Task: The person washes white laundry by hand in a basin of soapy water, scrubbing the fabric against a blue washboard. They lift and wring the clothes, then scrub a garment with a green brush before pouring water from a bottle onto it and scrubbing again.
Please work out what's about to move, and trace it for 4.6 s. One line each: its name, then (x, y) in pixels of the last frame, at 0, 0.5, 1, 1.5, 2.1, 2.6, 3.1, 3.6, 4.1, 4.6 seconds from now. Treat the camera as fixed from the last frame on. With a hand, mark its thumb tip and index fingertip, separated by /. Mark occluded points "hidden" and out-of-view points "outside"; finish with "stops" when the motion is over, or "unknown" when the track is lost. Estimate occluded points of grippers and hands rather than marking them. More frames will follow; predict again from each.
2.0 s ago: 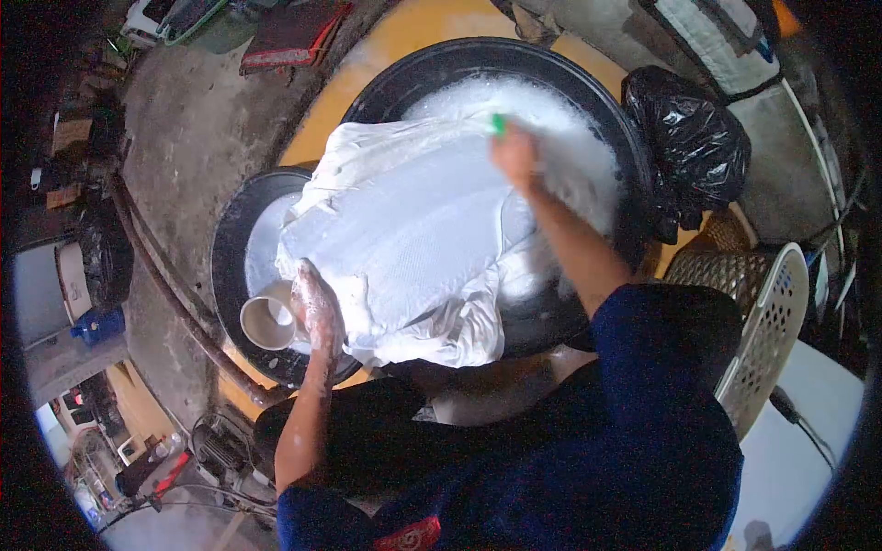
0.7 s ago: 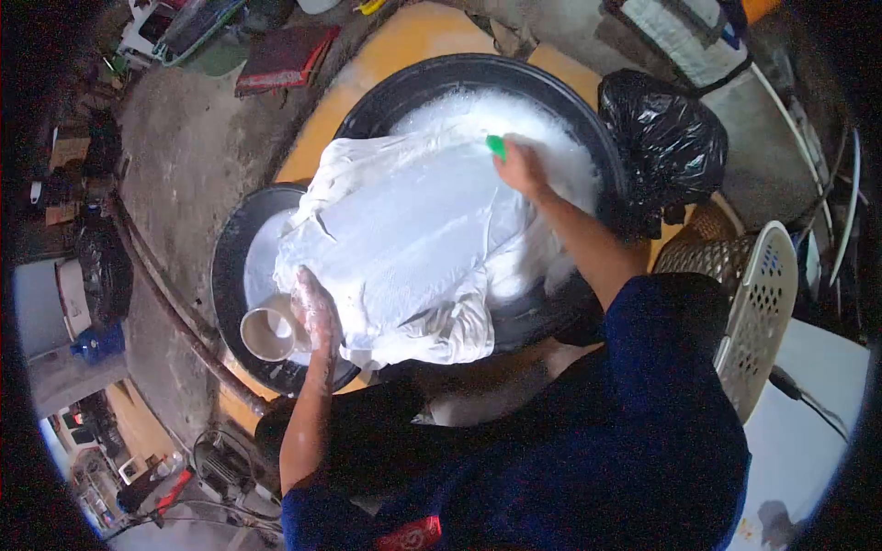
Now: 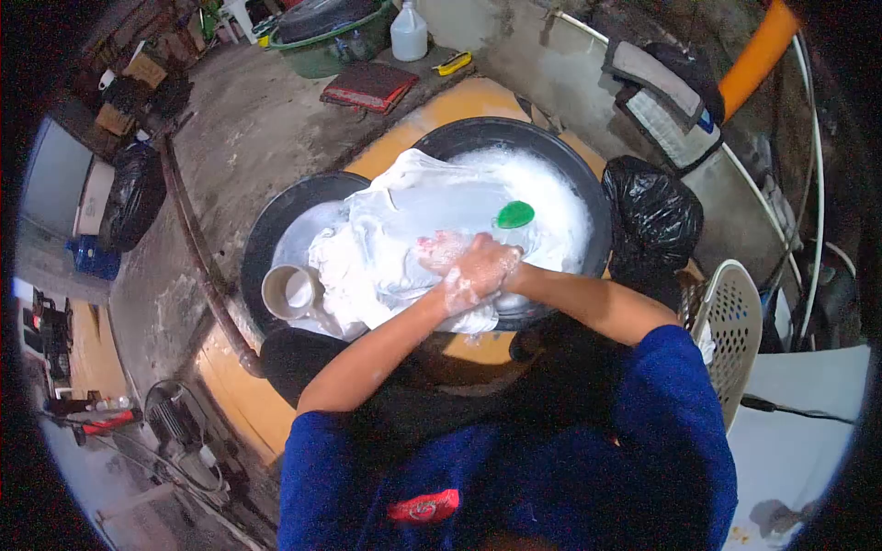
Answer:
green scrub brush: (515, 215) (515, 215) (515, 215) (515, 215) (515, 215) (515, 215) (525, 226) (479, 215) (424, 204) (446, 188)
white garment: (411, 242) (411, 242) (411, 242) (411, 242) (411, 242) (441, 241) (437, 237) (437, 235) (448, 234) (446, 234)
left hand: (498, 272)/(515, 252) (452, 205)/(444, 202) (465, 202)/(467, 193) (539, 241)/(536, 224) (547, 249)/(540, 236) (377, 232)/(356, 226) (386, 229)/(365, 242) (387, 226)/(366, 241) (377, 221)/(372, 228) (369, 233)/(366, 232)
right hand: (473, 276)/(463, 264) (530, 219)/(510, 208) (503, 244)/(497, 229) (612, 176)/(569, 168) (611, 188)/(566, 178) (557, 197)/(548, 179) (523, 248)/(519, 237) (504, 310)/(505, 301) (425, 229)/(426, 217) (444, 222)/(449, 202)

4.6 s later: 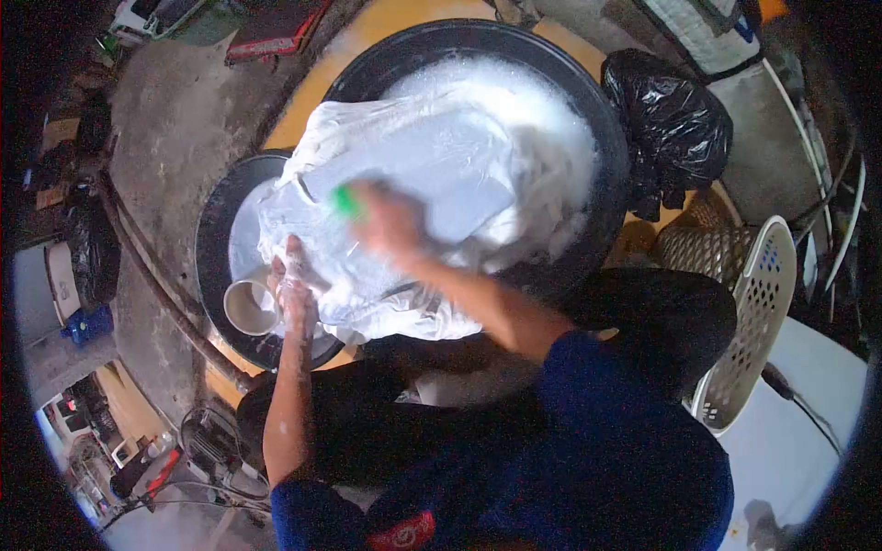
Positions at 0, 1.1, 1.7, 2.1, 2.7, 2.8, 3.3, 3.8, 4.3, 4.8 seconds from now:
green scrub brush: (349, 204) (334, 147) (407, 113) (397, 145) (399, 174) (290, 251) (337, 233) (421, 138) (454, 105) (348, 163)
white garment: (394, 214) (385, 217) (382, 214) (384, 215) (380, 224) (383, 218) (383, 221) (376, 221) (376, 215) (385, 214)
left hand: (293, 250)/(294, 242) (297, 257)/(294, 250) (296, 266)/(290, 247) (288, 258)/(288, 251) (289, 241)/(295, 244) (291, 243)/(292, 239) (295, 248)/(284, 237) (278, 254)/(282, 246) stops
right hand: (385, 205)/(385, 175) (360, 169)/(356, 147) (410, 137)/(414, 117) (410, 160)/(414, 141) (397, 195)/(402, 175) (333, 243)/(332, 217) (360, 234)/(369, 206) (415, 154)/(422, 143) (422, 130)/(426, 118) (367, 187)/(369, 164)

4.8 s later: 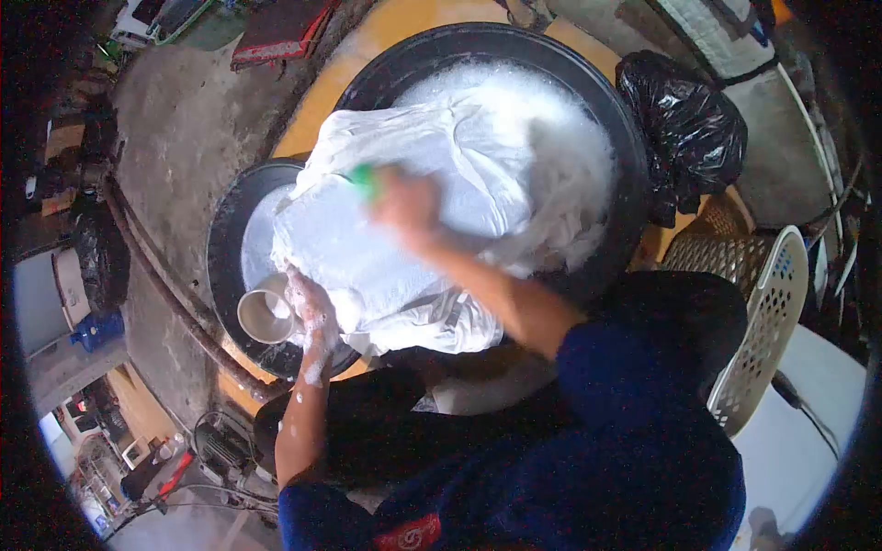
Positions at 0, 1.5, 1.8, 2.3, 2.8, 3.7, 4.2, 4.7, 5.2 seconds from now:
green scrub brush: (365, 180) (489, 118) (518, 154) (554, 139) (504, 124) (422, 122) (513, 119) (494, 189) (436, 224)
white garment: (402, 226) (395, 229) (397, 230) (407, 227) (397, 227) (397, 227) (402, 226) (386, 239) (382, 243)
left hand: (292, 264)/(306, 267) (293, 268)/(300, 266) (295, 270)/(301, 258) (301, 275)/(300, 258) (297, 271)/(295, 265) (286, 282)/(309, 272) (292, 269)/(317, 269) stops
right hand: (384, 201)/(385, 176) (474, 135)/(485, 123) (506, 145)/(526, 130) (532, 128)/(547, 111) (463, 146)/(465, 127) (413, 146)/(417, 127) (509, 108)/(508, 99) (531, 185)/(506, 170) (433, 226)/(432, 192)

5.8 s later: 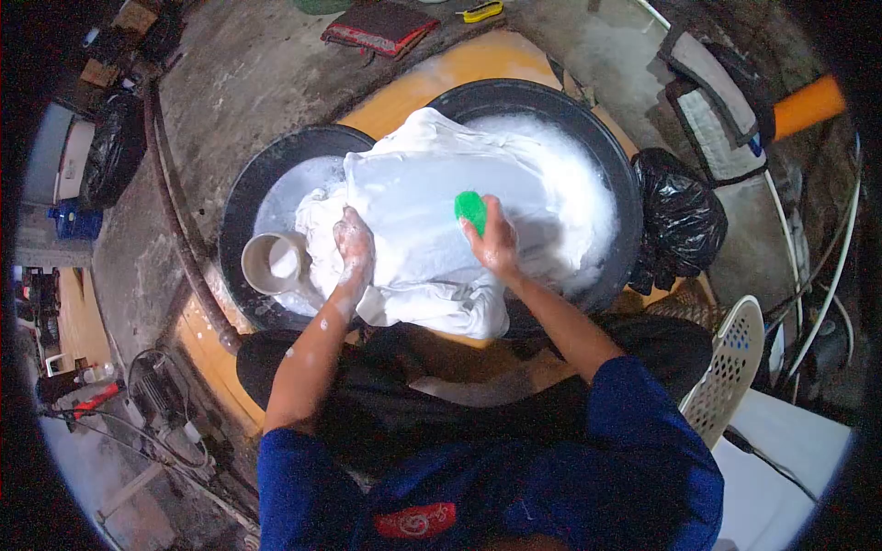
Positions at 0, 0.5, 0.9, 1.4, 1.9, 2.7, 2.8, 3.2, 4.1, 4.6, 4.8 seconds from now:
green scrub brush: (473, 214) (529, 182) (541, 183) (459, 188) (370, 179) (369, 171) (393, 176) (387, 201) (513, 203) (544, 168) (376, 183)
white garment: (425, 223) (438, 220) (430, 225) (435, 221) (444, 217) (434, 223) (442, 217) (440, 219) (430, 225) (434, 221) (440, 216)
left hand: (346, 206)/(358, 225) (340, 211)/(348, 224) (339, 222)/(337, 230) (344, 226)/(352, 227) (345, 224)/(356, 231) (321, 231)/(335, 231) (335, 219)/(347, 226) (344, 219)/(350, 221) (346, 228)/(346, 226) stops
right hand: (465, 217)/(483, 194) (497, 194)/(507, 177) (493, 198)/(502, 185) (469, 210)/(479, 188) (417, 190)/(426, 164) (418, 187)/(423, 165) (429, 192)/(437, 171) (425, 216)/(438, 194) (494, 212)/(505, 199) (500, 180)/(507, 168) (413, 194)/(415, 172)

